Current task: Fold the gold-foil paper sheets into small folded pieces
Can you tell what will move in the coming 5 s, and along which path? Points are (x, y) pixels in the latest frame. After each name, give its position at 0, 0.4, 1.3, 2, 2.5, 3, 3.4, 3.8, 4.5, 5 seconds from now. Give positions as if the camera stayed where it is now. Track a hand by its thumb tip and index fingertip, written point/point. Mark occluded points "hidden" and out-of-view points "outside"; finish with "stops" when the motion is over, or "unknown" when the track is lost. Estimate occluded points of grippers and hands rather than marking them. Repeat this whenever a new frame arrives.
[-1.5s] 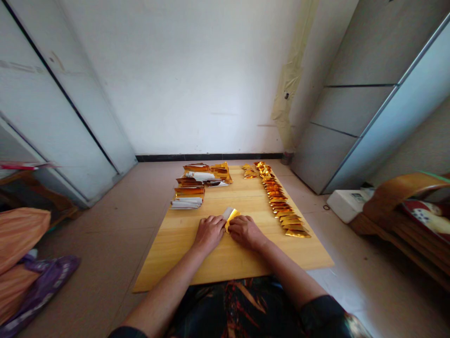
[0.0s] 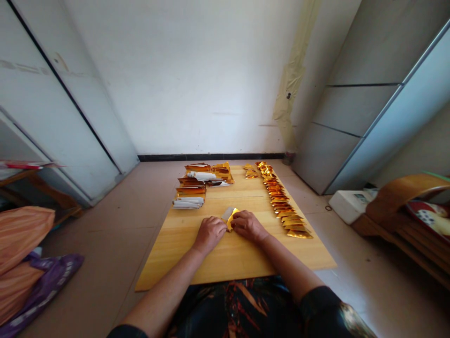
left hand: (226, 228)/(226, 230) (225, 227)/(226, 229) (220, 230)/(224, 232) (216, 232)/(227, 228) (218, 231)/(227, 229) (218, 232)/(226, 230) (219, 232)/(225, 232) (219, 232)/(226, 232) (220, 232)/(225, 232) (221, 223)/(222, 226)

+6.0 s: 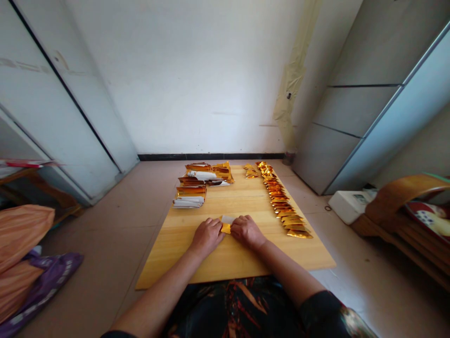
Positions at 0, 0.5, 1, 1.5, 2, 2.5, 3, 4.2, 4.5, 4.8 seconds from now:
right hand: (231, 231)/(233, 234) (233, 233)/(232, 231) (234, 226)/(233, 228) (233, 223)/(234, 224) (233, 223)/(234, 224) (234, 222)/(234, 224) (239, 223)/(233, 223) (231, 228)/(229, 226) (235, 226)/(230, 224) (236, 223)/(231, 225)

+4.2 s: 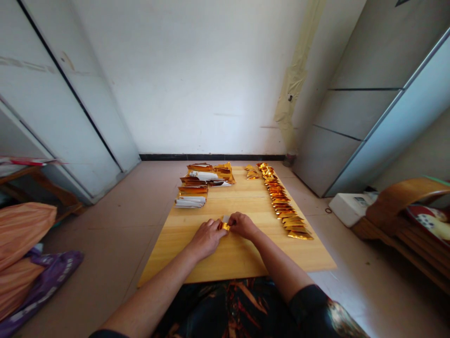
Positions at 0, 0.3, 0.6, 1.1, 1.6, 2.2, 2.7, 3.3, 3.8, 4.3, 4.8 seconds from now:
right hand: (233, 228)/(230, 226) (236, 226)/(231, 224) (237, 224)/(232, 225) (231, 235)/(230, 237) (235, 237)/(231, 230) (231, 233)/(228, 230) (230, 229)/(227, 230) (230, 232)/(227, 232) (227, 228)/(226, 228) (231, 234)/(227, 235) (229, 227)/(228, 229)

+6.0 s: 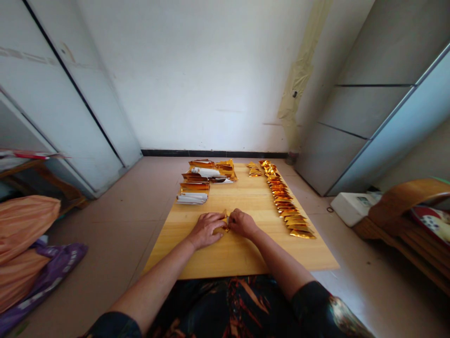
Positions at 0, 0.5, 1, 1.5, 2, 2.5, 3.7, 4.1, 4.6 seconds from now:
left hand: (222, 235)/(227, 227) (220, 236)/(227, 229) (220, 237)/(227, 229) (226, 234)/(231, 227) (220, 222)/(227, 220) (222, 223)/(226, 223) (225, 224)/(230, 224) (219, 222)/(229, 216) (222, 222)/(227, 220)

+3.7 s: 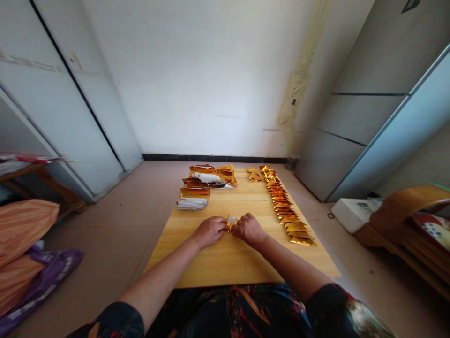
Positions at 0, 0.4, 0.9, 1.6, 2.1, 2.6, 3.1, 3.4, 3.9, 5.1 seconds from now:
left hand: (225, 231)/(230, 231) (219, 228)/(229, 222) (222, 229)/(227, 226) (223, 226)/(229, 226) (221, 225)/(227, 226) (222, 224)/(226, 225) (224, 224)/(225, 226) (225, 222)/(224, 224) (227, 221)/(224, 224) (223, 222)/(229, 223)
right hand: (234, 230)/(236, 231) (233, 230)/(235, 232) (230, 231)/(230, 232) (233, 233)/(231, 230) (239, 226)/(239, 228) stops

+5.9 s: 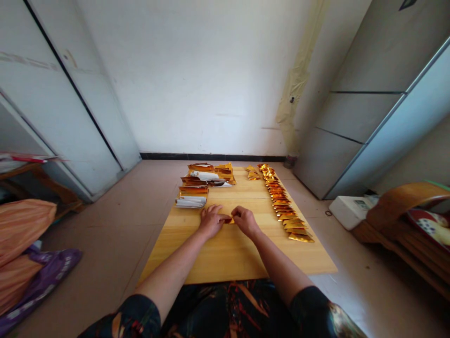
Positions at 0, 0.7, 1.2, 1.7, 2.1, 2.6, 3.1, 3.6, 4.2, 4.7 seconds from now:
left hand: (224, 219)/(230, 218) (221, 221)/(227, 217) (220, 221)/(226, 216) (220, 221)/(228, 217) (222, 221)/(228, 217) (220, 222)/(226, 216) (219, 221)/(221, 217) (219, 222)/(223, 219) (220, 223)/(232, 217) (220, 224)/(231, 216)
right hand: (238, 218)/(232, 217) (225, 221)/(232, 218) (229, 224)/(233, 217) (240, 225)/(239, 222) (249, 224)/(248, 221) (234, 217)/(231, 215) (228, 221)/(232, 216) (230, 219)/(233, 216) (237, 220)/(239, 214) (238, 217)/(234, 220)

